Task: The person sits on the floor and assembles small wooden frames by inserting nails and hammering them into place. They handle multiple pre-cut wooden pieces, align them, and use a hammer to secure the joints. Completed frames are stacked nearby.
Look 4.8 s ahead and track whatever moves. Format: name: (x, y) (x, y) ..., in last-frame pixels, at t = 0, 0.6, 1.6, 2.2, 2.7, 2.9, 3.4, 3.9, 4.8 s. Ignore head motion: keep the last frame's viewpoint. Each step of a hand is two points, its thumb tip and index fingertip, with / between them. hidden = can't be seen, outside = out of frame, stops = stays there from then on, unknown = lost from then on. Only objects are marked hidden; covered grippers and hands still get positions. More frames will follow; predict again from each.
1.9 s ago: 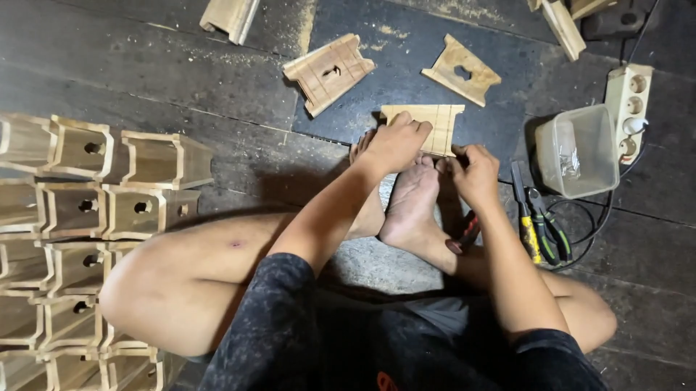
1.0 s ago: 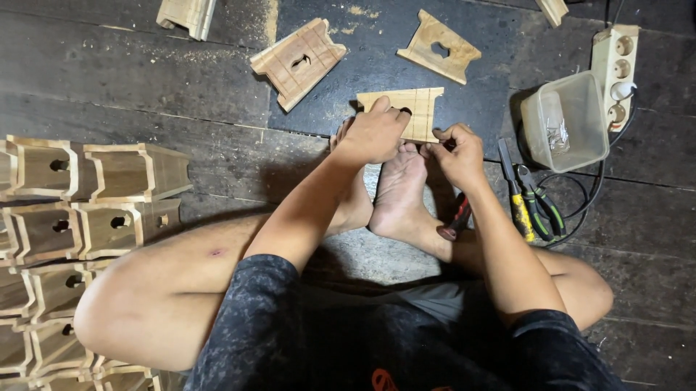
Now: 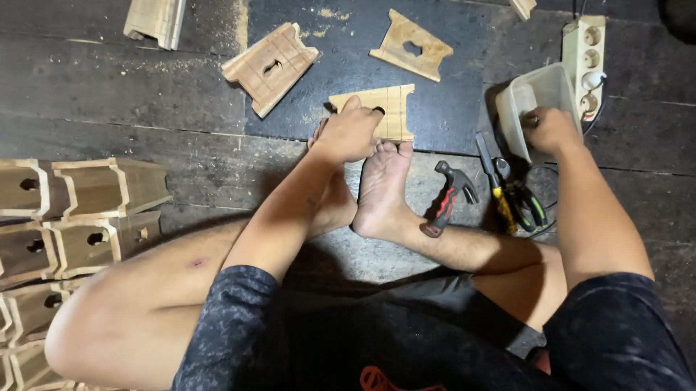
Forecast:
claw hammer with red and black handle: (447, 198) (447, 198) (447, 198) (447, 198) (447, 198) (447, 193) (445, 157) (441, 159) (450, 156)
right hand: (527, 128)/(528, 119) (528, 125)/(531, 126) (418, 129)/(424, 121) (402, 134)/(407, 133) (395, 152)/(412, 132) (426, 202)/(459, 188) (436, 199)/(469, 148) (430, 187)/(445, 159) (431, 181)/(448, 171)

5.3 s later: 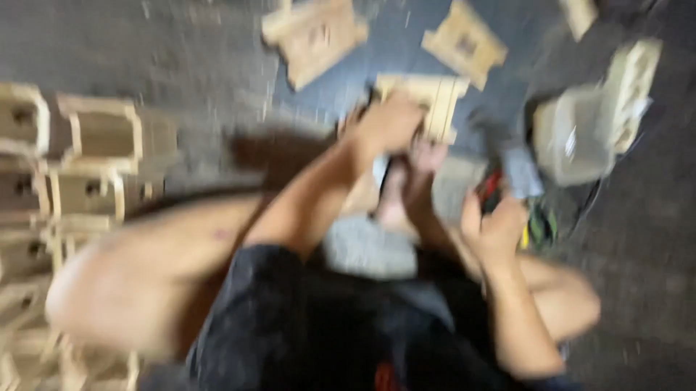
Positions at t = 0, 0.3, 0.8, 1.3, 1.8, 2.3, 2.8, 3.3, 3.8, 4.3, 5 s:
claw hammer with red and black handle: (500, 172) (490, 161) (478, 168) (457, 165) (492, 177) (487, 199) (487, 199) (487, 199) (487, 199) (487, 199) (471, 172)
left hand: (413, 123)/(416, 127) (416, 114)/(425, 104) (417, 117)/(426, 111) (410, 123)/(423, 111) (409, 128)/(426, 105) (382, 118)/(387, 93) (382, 118)/(378, 109) (384, 118)/(380, 108) (385, 119)/(383, 109) (386, 121)/(383, 110) (392, 124)/(391, 106)
right hand: (471, 193)/(487, 181) (465, 185)/(481, 172) (456, 194)/(469, 179) (451, 181)/(455, 155) (475, 200)/(501, 163) (567, 155)/(563, 137) (562, 144)/(556, 139) (433, 111)/(443, 95) (410, 114)/(416, 99) (413, 111)/(413, 91) (434, 137)/(462, 132)

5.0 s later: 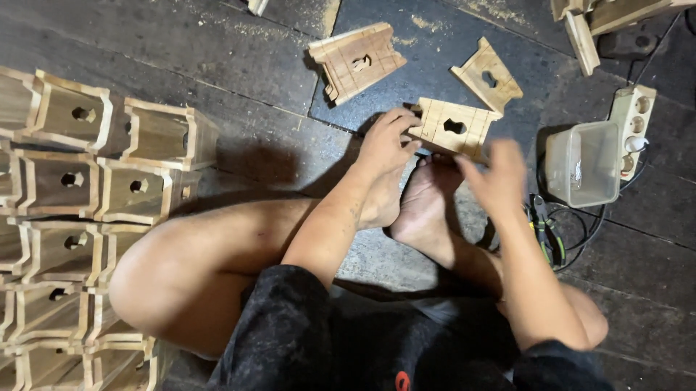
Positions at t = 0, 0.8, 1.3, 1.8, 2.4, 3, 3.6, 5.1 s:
claw hammer with red and black handle: (492, 194) (475, 155) (466, 151) (464, 154) (465, 160) (460, 156) (458, 151) (512, 210)
left hand: (419, 144)/(419, 128) (420, 137)/(424, 135) (415, 137)/(420, 133) (409, 140)/(411, 139) (407, 136)/(411, 139) (407, 134)/(409, 138) (429, 127)/(436, 126) (432, 150)/(449, 107)
right hand: (458, 159)/(485, 156) (466, 188)/(478, 152) (452, 182)/(464, 143) (451, 179)/(465, 145) (461, 188)/(464, 171) (453, 184)/(457, 167) (451, 180)/(453, 158) (492, 225)/(505, 202)

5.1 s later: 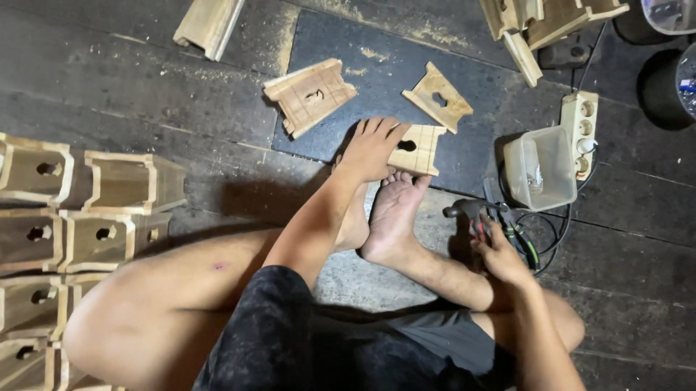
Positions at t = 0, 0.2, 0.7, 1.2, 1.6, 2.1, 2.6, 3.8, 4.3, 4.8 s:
claw hammer with red and black handle: (478, 220) (467, 218) (467, 218) (467, 218) (467, 218) (467, 218) (467, 218) (480, 222) (420, 186) (434, 182)
left hand: (395, 171)/(405, 128) (394, 169)/(400, 126) (406, 179)/(401, 123) (404, 180)/(400, 123) (400, 176)/(402, 124) (394, 172)/(403, 123) (396, 173)/(403, 123) (404, 169)/(401, 164) (399, 168)/(402, 163) (394, 174)/(407, 124)
right hand: (465, 237)/(475, 212) (539, 200)/(542, 196) (526, 177)/(524, 180) (522, 167)/(538, 155) (414, 163)/(419, 146) (409, 164)/(407, 150) (410, 166)/(415, 149) (477, 247)/(489, 242) (424, 211)/(426, 180) (439, 213)/(448, 185)

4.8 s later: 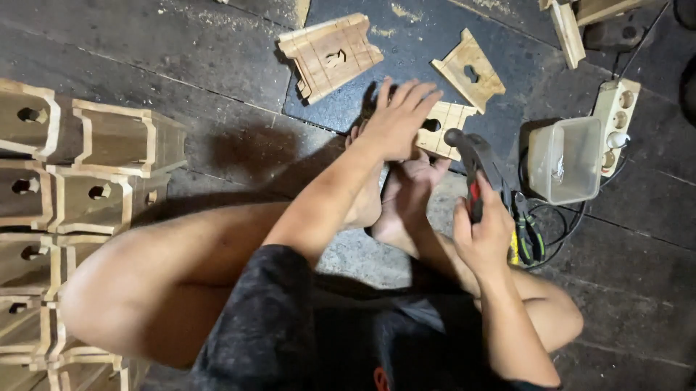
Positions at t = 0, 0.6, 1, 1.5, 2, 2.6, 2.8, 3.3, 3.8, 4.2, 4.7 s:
claw hammer with red and black handle: (476, 174) (475, 176) (448, 168) (447, 173) (444, 178) (443, 168) (478, 196) (510, 252) stops
pale wooden frame with keyhole and grooves: (435, 127) (439, 126) (440, 124) (440, 122) (443, 125) (439, 125) (434, 120) (510, 152) (430, 102) (416, 114) (428, 121)
reddish grooved wooden panel with keyhole: (334, 58) (334, 58) (334, 58) (334, 58) (334, 58) (334, 58) (334, 58) (334, 58) (348, 38) (342, 34) (331, 34)
left hand: (415, 151)/(438, 98) (417, 142)/(438, 97) (411, 146)/(440, 96) (418, 143)/(437, 94) (415, 135)/(434, 101) (417, 133)/(431, 102) (412, 143)/(433, 95) (485, 198)/(492, 114) (343, 89)/(349, 2) (338, 71)/(338, 0) (450, 119)/(455, 70)
right hand: (461, 200)/(478, 173) (463, 198)/(478, 167) (443, 196)/(446, 170) (447, 202)/(447, 166) (443, 200)/(445, 176) (439, 197)/(440, 177) (458, 218)/(472, 188) (460, 212)/(527, 149) (424, 144)/(457, 93) (414, 154)/(435, 94) (474, 110)/(501, 82)

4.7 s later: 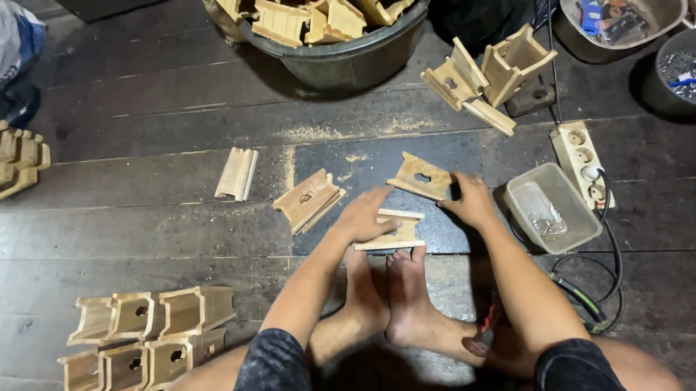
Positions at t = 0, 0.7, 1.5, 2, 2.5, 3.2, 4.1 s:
pale wooden frame with keyhole and grooves: (389, 230) (397, 246) (397, 246) stops
yellowish flat wooden panel with keyhole: (422, 178) (398, 231) stops
left hand: (403, 224)/(395, 188) (387, 258)/(398, 213) (409, 257)/(404, 214) stops
right hand: (439, 203)/(452, 174) (419, 259)/(426, 216) (544, 222)/(528, 219) (551, 213)/(562, 213) (475, 239)/(473, 230) (423, 243)/(430, 236) (418, 246)/(416, 244)

